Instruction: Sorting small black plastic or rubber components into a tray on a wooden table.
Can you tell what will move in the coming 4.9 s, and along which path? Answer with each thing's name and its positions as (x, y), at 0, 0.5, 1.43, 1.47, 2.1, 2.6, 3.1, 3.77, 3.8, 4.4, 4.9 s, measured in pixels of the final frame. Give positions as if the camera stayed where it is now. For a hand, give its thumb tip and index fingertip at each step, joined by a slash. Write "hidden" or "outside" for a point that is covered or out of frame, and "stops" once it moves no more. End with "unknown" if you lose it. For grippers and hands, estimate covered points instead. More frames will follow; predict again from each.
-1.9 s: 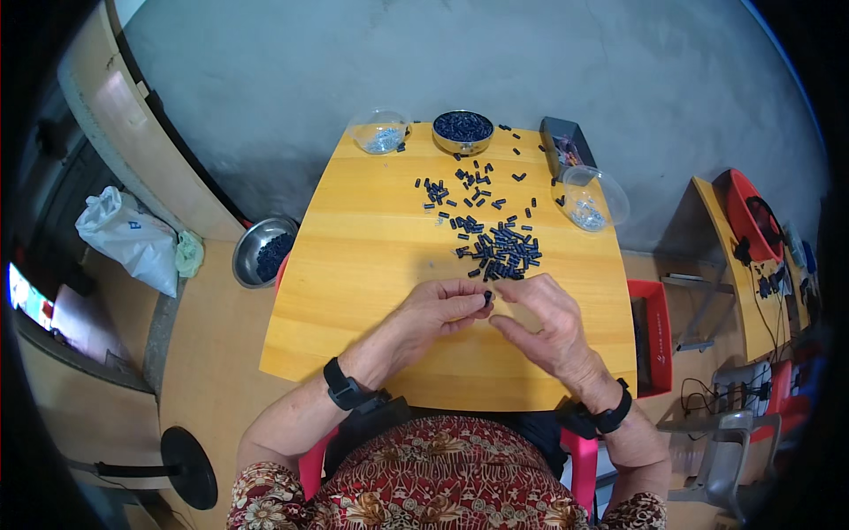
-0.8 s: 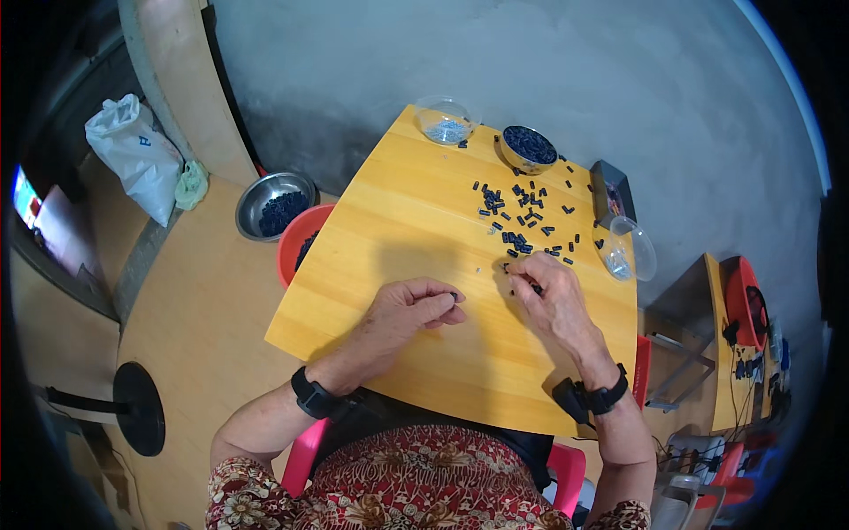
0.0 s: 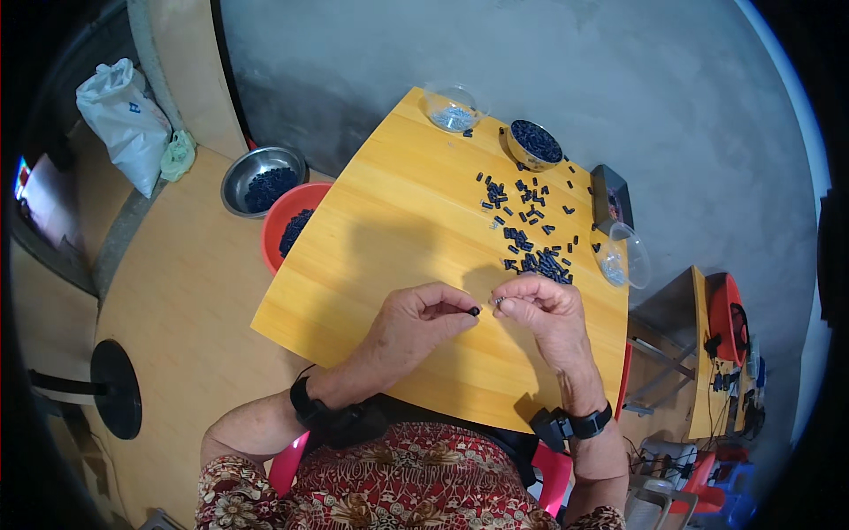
small black cylindrical sleeve: (474, 311) (520, 339) (521, 346) (521, 347) (514, 353) (512, 347) hidden hidden hidden (485, 328) (484, 326)
tiny silver spring: (497, 302) (532, 337) (533, 352) (533, 352) hidden hidden hidden hidden hidden hidden hidden
left hand: (469, 321)/(474, 311) (514, 349)/(519, 338) (513, 356)/(520, 344) (513, 356)/(518, 344) (503, 354)/(507, 344) (506, 350)/(514, 349) (498, 350)/(508, 347) (493, 350)/(493, 345) (494, 350)/(494, 345) (481, 333)/(486, 331) (481, 332)/(485, 329)
right hand: (502, 307)/(497, 296) (534, 342)/(534, 332) (535, 358)/(542, 352) (533, 358)/(541, 352) (525, 362)/(529, 355) (511, 362)/(523, 344) (503, 359)/(516, 347) (497, 356)/(507, 346) (497, 355)/(506, 347) (567, 496)/(505, 449) outside

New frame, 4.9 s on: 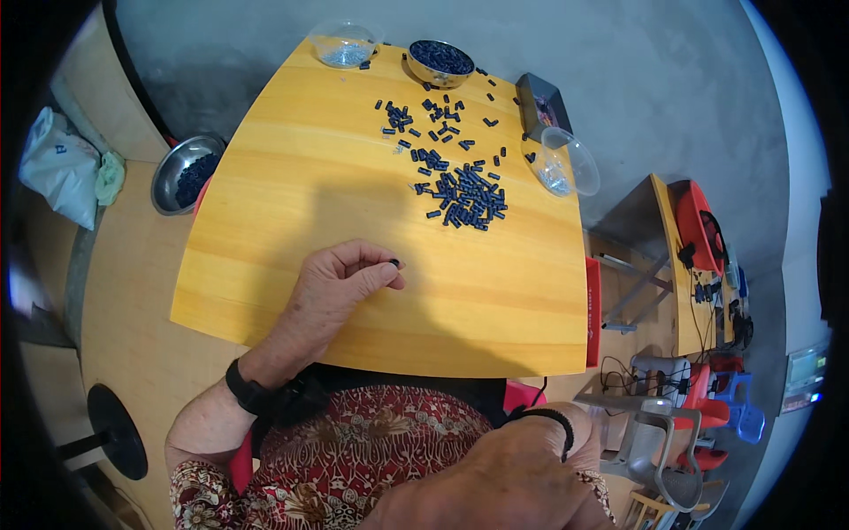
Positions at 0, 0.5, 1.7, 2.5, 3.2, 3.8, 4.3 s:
small black cylindrical sleeve: (394, 262) (396, 257) (393, 245) (408, 262) (424, 274) (421, 276) (419, 280)
small black pin insert: hidden hidden (408, 241) (429, 261) (435, 268) (425, 272) hidden
left hand: (390, 270)/(397, 265) (393, 265)/(401, 262) (388, 256)/(397, 246) (405, 271)/(413, 264) (416, 284)/(422, 274) (415, 287)/(422, 279) (412, 286)/(424, 286)

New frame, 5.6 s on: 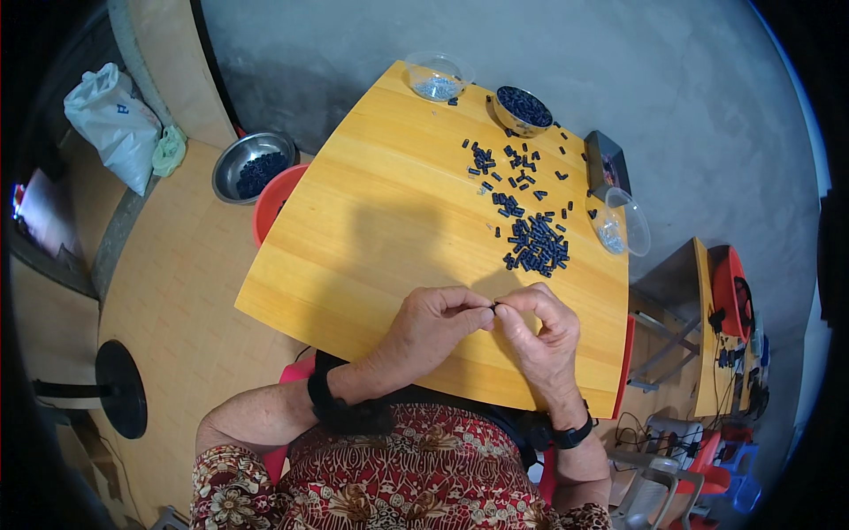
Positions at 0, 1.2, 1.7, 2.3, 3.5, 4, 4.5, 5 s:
small black cylindrical sleeve: (494, 307) (493, 306) (492, 314) hidden (460, 254) (472, 267) (479, 282) (470, 260)
small black pin insert: (496, 303) (497, 301) (495, 309) hidden (462, 246) (476, 261) (483, 273) (472, 255)
left hand: (487, 314)/(493, 316) (486, 310)/(495, 315) (484, 317)/(489, 323) (479, 319)/(484, 322) (453, 262)/(460, 249) (464, 276)/(470, 259) (471, 282)/(480, 264) (461, 265)/(467, 243)
right hand: (497, 317)/(503, 310) (487, 321)/(503, 299) (489, 322)/(505, 320) (481, 328)/(499, 329) outside (502, 308)/(517, 274) (478, 297)/(493, 273) (478, 299)/(490, 273)

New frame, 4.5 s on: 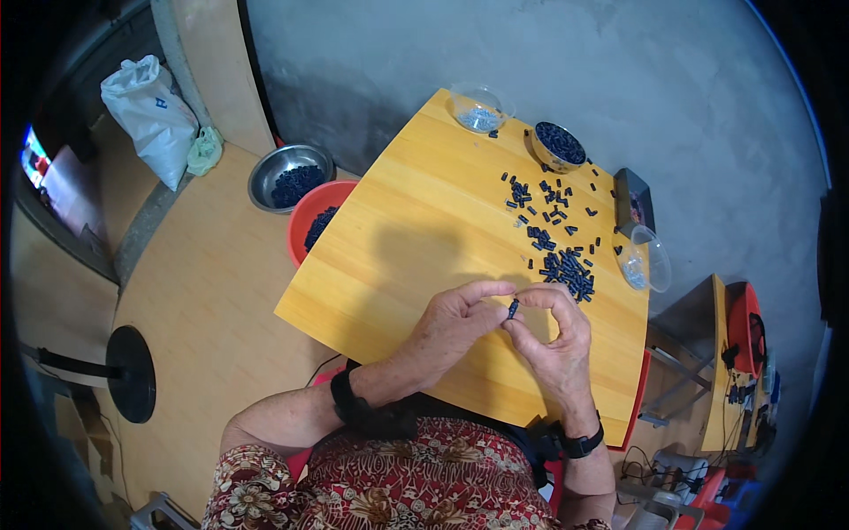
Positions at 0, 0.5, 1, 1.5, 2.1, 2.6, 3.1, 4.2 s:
small black cylindrical sleeve: (512, 309) (506, 288) hidden hidden hidden hidden hidden hidden
small black pin insert: (516, 301) (509, 284) hidden hidden hidden hidden hidden hidden
left hand: (505, 308)/(513, 292) (498, 292)/(504, 272) (303, 166)/(302, 155) (405, 210)/(421, 202) (533, 243)/(533, 243) (527, 241)/(527, 242) (528, 242)/(528, 243) (513, 299)/(517, 297)
right hand: (510, 323)/(526, 302) (510, 325)/(523, 302) (519, 320)/(524, 305) (573, 291)/(574, 286) (598, 288)/(596, 288) (585, 288)/(581, 288) (582, 289)/(579, 289) (523, 314)/(531, 298)

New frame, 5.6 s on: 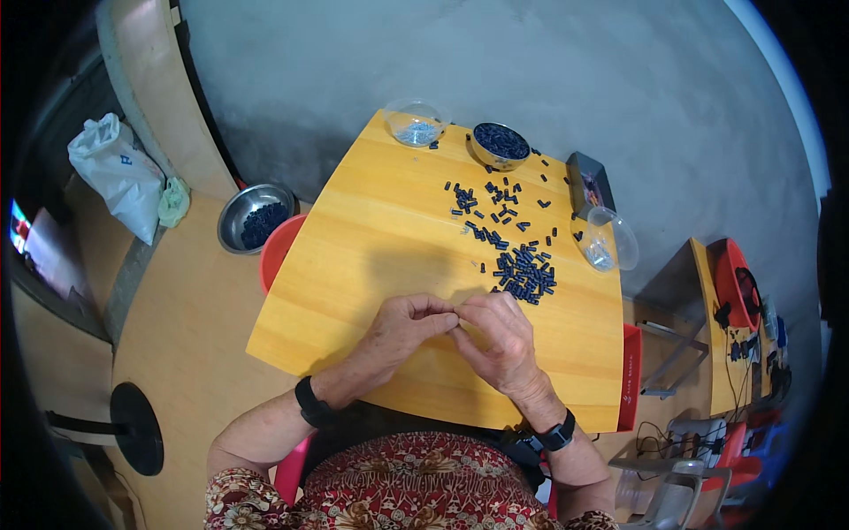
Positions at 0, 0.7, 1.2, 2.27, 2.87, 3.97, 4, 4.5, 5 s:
small black cylindrical sleeve: hidden (450, 316) (461, 322) (470, 327) (470, 328) (461, 318) (460, 318) (447, 300) (455, 308)
tiny silver spring: hidden hidden (479, 302) (482, 321) (474, 332) hidden hidden hidden hidden
small black pin insert: hidden hidden hidden hidden hidden hidden hidden (463, 297) (460, 318)
left hand: (454, 319)/(458, 312) (449, 325)/(450, 323) (458, 330)/(462, 328) (465, 336)/(469, 328) (465, 338)/(469, 330) (454, 325)/(461, 323) (455, 324)/(462, 322) (444, 308)/(449, 304) (453, 321)/(456, 308)
right hand: (460, 329)/(464, 313) (479, 264)/(481, 257) (484, 308)/(487, 297) (488, 331)/(488, 321) (478, 338)/(481, 327) (496, 281)/(499, 267) (498, 275)/(500, 263) (474, 303)/(477, 297) (464, 326)/(468, 323)

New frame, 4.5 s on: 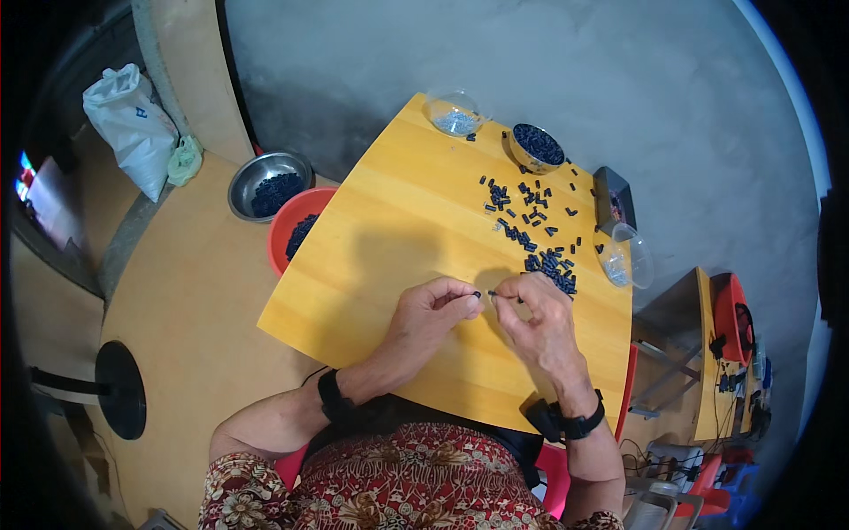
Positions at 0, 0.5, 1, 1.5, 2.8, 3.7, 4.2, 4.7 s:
small black cylindrical sleeve: (476, 294) (483, 303) (482, 298) (489, 306) (490, 302) (496, 314) stops
small black pin insert: (492, 293) (490, 314) (490, 309) (505, 307) (495, 299) (499, 309) stops
left hand: (473, 302)/(477, 298) (480, 316)/(483, 303) (479, 311)/(481, 299) (484, 316)/(488, 306) (478, 308)/(487, 304) (489, 318)/(498, 320) stops
right hand: (502, 301)/(507, 295) (492, 322)/(497, 319) (490, 319)/(494, 313) (511, 312)/(517, 308) (485, 325)/(500, 303) (501, 319)/(505, 312) (498, 322)/(512, 308) (493, 329)/(509, 309)

